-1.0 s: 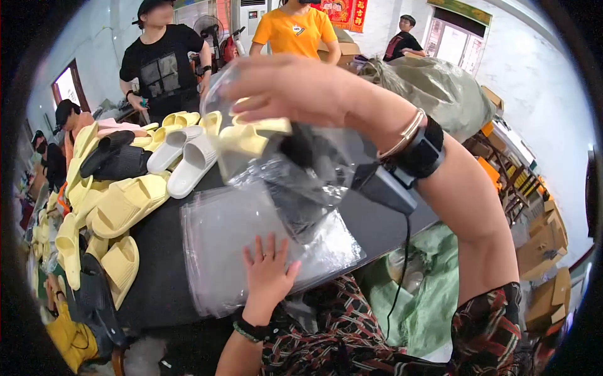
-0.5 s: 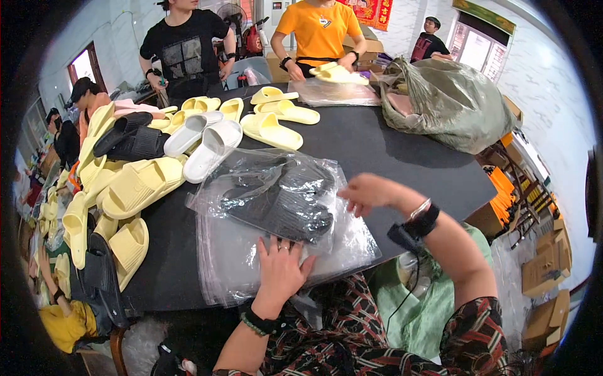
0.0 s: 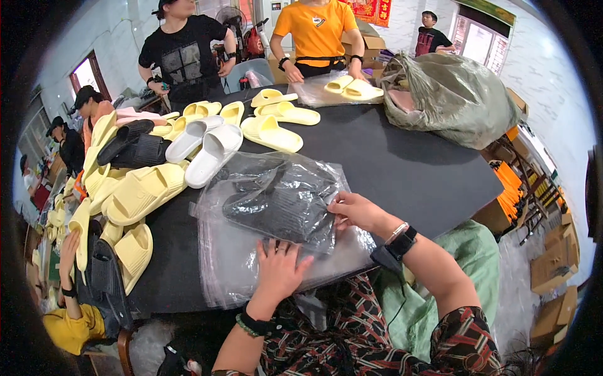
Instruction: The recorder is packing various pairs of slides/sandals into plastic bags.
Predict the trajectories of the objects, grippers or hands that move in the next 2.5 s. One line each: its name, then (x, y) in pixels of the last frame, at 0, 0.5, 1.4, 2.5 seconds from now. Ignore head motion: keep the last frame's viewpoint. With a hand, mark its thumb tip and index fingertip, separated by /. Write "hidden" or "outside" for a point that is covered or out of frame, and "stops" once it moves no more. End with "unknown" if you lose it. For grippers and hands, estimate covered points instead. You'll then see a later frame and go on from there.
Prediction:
clear plastic bag with pair of black slides: (281, 200) (288, 219) stops
left hand: (308, 259)/(297, 244) (277, 274)/(269, 259) (203, 205)/(207, 205) (216, 226)/(223, 214)
right hand: (329, 207)/(330, 209) (345, 214)/(340, 210) (344, 217)/(348, 208) (344, 218)/(350, 207)

